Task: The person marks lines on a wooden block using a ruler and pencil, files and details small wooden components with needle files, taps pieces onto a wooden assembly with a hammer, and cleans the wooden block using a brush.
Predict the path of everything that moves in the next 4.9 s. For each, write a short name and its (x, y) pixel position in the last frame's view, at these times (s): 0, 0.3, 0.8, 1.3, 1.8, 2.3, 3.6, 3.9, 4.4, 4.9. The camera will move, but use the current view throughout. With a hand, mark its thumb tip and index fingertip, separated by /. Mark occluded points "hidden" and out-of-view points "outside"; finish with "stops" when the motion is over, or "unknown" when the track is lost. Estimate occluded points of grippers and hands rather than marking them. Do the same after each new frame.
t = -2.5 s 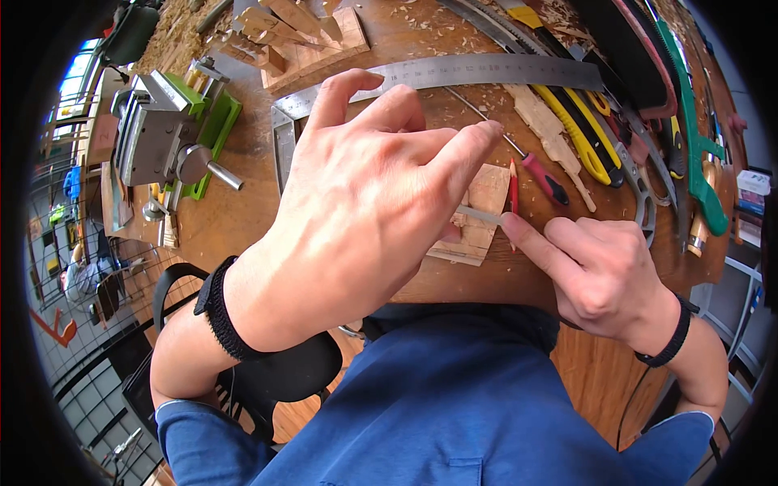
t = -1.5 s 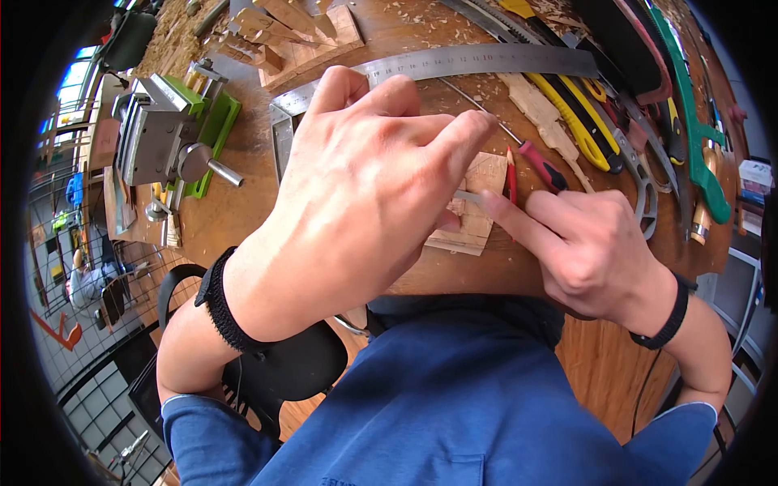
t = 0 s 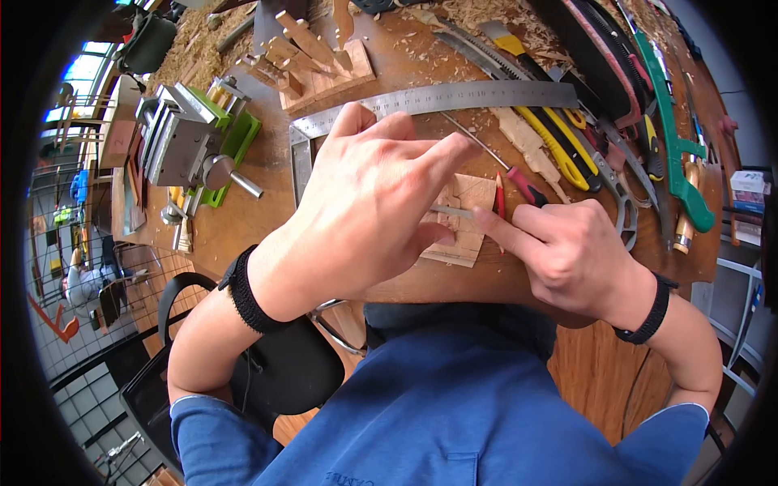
small flat carved wooden piece: (446, 200) (447, 201) (449, 210) (449, 213) (449, 216) (449, 213) (449, 216) (444, 215) (440, 216) (397, 84)
flat needle file with red handle: (462, 214) (463, 214) (472, 218) (469, 216) (454, 211) (468, 217) (550, 164) (514, 147) (513, 152) hidden
left hand: (435, 237)/(468, 154) (438, 236)/(469, 156) (433, 232)/(467, 157) (428, 227)/(466, 158) (429, 226)/(468, 156) (428, 226)/(466, 157) (439, 232)/(479, 159) (444, 237)/(460, 189) (424, 223)/(435, 203) (382, 96)/(377, 103)
right hand: (535, 252)/(483, 213) (536, 253)/(485, 213) (540, 255)/(489, 214) (536, 253)/(482, 212) (526, 248)/(473, 211) (534, 250)/(482, 212) (591, 190)/(572, 162) (553, 176)/(541, 149) (476, 227)/(474, 217) (486, 127)/(491, 28)

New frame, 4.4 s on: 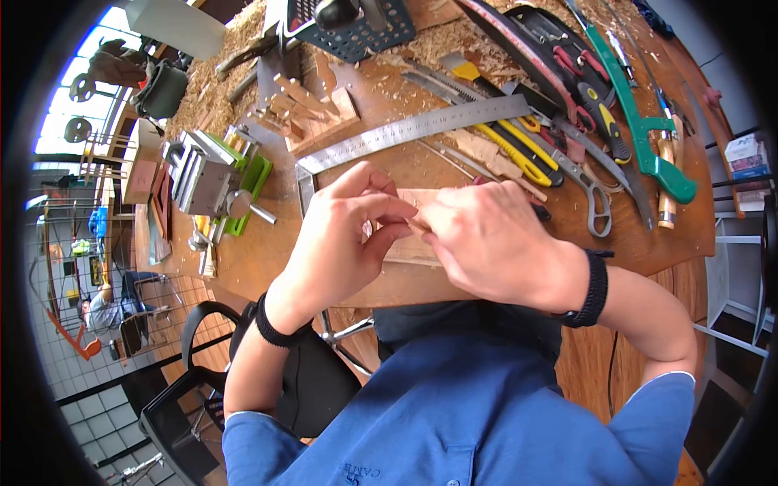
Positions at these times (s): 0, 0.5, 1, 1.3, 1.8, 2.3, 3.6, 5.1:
small flat carved wooden piece: (415, 224) (365, 125) (356, 111) (352, 113) (347, 117) (355, 121) (362, 145) (412, 164)
left hand: (403, 231)/(409, 213) (355, 135)/(354, 141) (345, 121)/(342, 126) (350, 120)/(343, 125) (337, 125)/(333, 126) (340, 124)/(341, 130) (323, 153)/(322, 164) (388, 264)/(395, 190)
right hand: (445, 229)/(444, 222) (434, 146)/(429, 66) (404, 124)/(407, 39) (409, 123)/(410, 27) (413, 137)/(406, 51) (418, 151)/(410, 33) unknown

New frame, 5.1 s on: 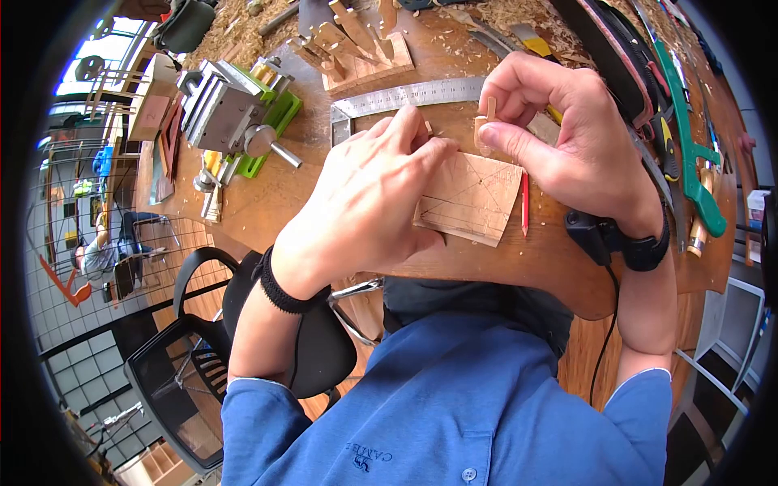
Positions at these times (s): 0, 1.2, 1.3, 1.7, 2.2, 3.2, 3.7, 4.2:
small flat carved wooden piece: (485, 125) (465, 121) (462, 127) (438, 146) hidden hidden hidden hidden
round needle file with red and black handle: (531, 161) (531, 161) (531, 161) (531, 161) (531, 161) (466, 29) (488, 52) (536, 108)
steel try square ruler: (425, 92) (425, 92) (425, 92) (425, 92) (443, 98) (438, 112) (446, 116) (459, 166)
wooden assembly with upright carved pieces: (366, 61) (366, 61) (366, 61) (366, 61) (366, 61) (366, 61) (388, 84) (420, 128)
square wooden block with pencil lines: (468, 198) (468, 198) (468, 198) (468, 198) (468, 198) (468, 198) (468, 198) (477, 226)
narrow pale wood strip: (409, 138) (409, 138) (409, 138) (409, 138) (409, 138) (409, 138) (409, 138) (419, 182)
small red-stained wood scrap: (399, 177) (399, 177) (399, 177) (399, 177) (399, 177) (399, 177) (399, 177) (407, 205)
left hand: (427, 232)/(451, 151) (460, 232)/(435, 151) (462, 207)/(430, 129) (415, 165)/(406, 152) (359, 145)/(353, 138) (329, 120)/(325, 134) (337, 144)/(333, 152) (365, 195)/(353, 195)
right hand: (493, 132)/(496, 116) (488, 111)/(487, 106) (483, 123)/(478, 117) (468, 153)/(459, 138) (559, 191)/(565, 164) (475, 32)/(480, 28) (503, 52)/(498, 47) (559, 112)/(546, 104)

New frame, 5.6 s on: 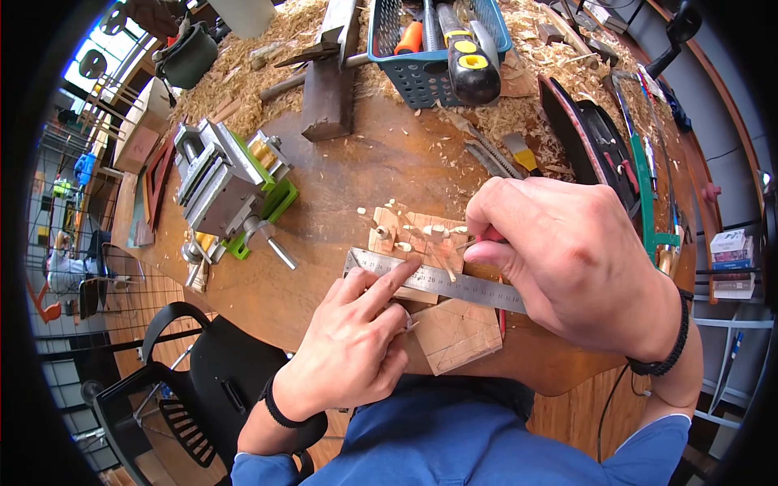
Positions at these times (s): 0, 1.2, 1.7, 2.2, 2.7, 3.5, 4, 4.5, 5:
small flat carved wooden piece: (410, 324) (293, 250) hidden hidden hidden hidden hidden (274, 173) (290, 173)
round needle file with red and black handle: (474, 241) (448, 244) (440, 248) (438, 240) hidden hidden hidden hidden hidden
left hand: (390, 345)/(401, 325) (269, 247)/(302, 250) (346, 232)/(352, 189) (353, 250)/(366, 209) (359, 247)/(368, 208) (357, 245)/(368, 206) (351, 232)/(367, 195) (326, 169)/(309, 154) (343, 156)/(324, 153)
right hand: (488, 247)/(499, 232) (504, 270)/(511, 242) (497, 275)/(504, 253) (500, 281)/(494, 260) (511, 273)/(490, 246) (509, 278)/(483, 250) (507, 270)/(486, 248) (505, 273)/(489, 248) (502, 264)/(487, 249)

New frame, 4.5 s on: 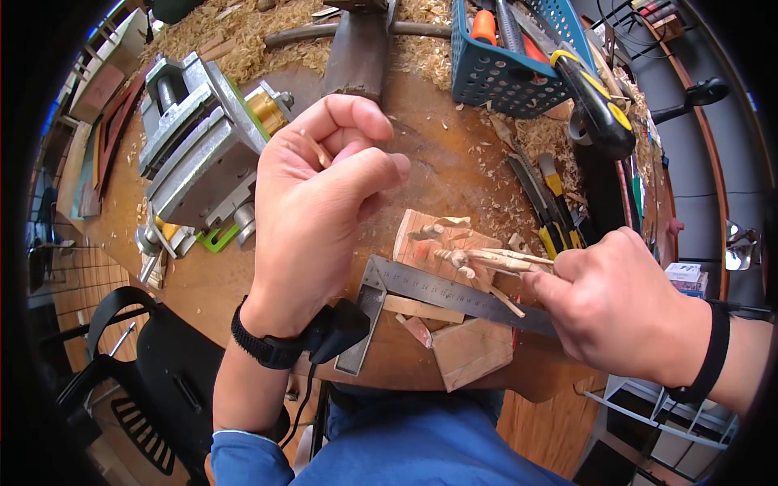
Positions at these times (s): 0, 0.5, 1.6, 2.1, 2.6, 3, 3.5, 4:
small flat carved wooden piece: (316, 149) (338, 153) (339, 156) (337, 161) (365, 154) (407, 189) hidden hidden
round needle file with red and black handle: hidden hidden (521, 274) (516, 274) (524, 278) (562, 286) (581, 266) (656, 301)
left hand: (398, 161)/(383, 136) (420, 148)/(399, 138) (420, 153)/(398, 143) (419, 158)/(400, 145) (395, 215)/(434, 127) (400, 272)/(455, 165) (403, 276)/(457, 182) (379, 275)/(433, 174)
right hand: (562, 309)/(550, 284) (560, 301)/(550, 284) (560, 308)/(541, 283) (561, 312)/(547, 290) (560, 294)/(572, 296) (578, 292)/(587, 279) (573, 282)/(588, 264) (667, 296)/(681, 276)

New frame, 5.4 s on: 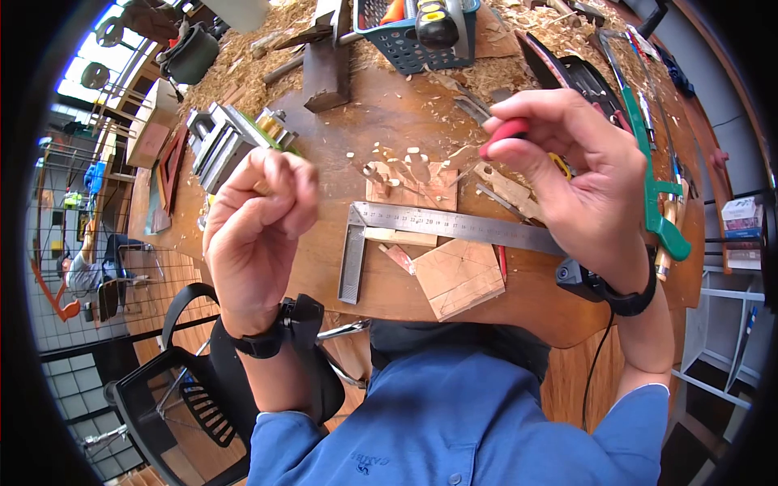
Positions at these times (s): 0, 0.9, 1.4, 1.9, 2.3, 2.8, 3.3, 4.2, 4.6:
small flat carved wooden piece: (265, 186) hidden hidden (323, 88) (303, 84) (283, 81) stops
round needle file with red and black handle: (490, 147) (436, 142) (417, 134) hidden hidden hidden (434, 174) hidden hidden
left hand: (271, 192)/(284, 170) (438, 160)/(430, 99) (429, 153)/(409, 131) (378, 123)/(392, 74) (335, 56)/(334, 46) (333, 54)/(334, 47) (321, 49)/(326, 43) (304, 47)/(314, 37) (312, 49)/(321, 39)
right hand: (500, 145)/(498, 114) (463, 142)/(448, 124) (430, 148)/(429, 126) (463, 161)/(464, 147) (454, 169)/(463, 158) (460, 194)/(469, 174) (472, 189)/(467, 170) (478, 188)/(485, 173) (486, 190)/(485, 171)

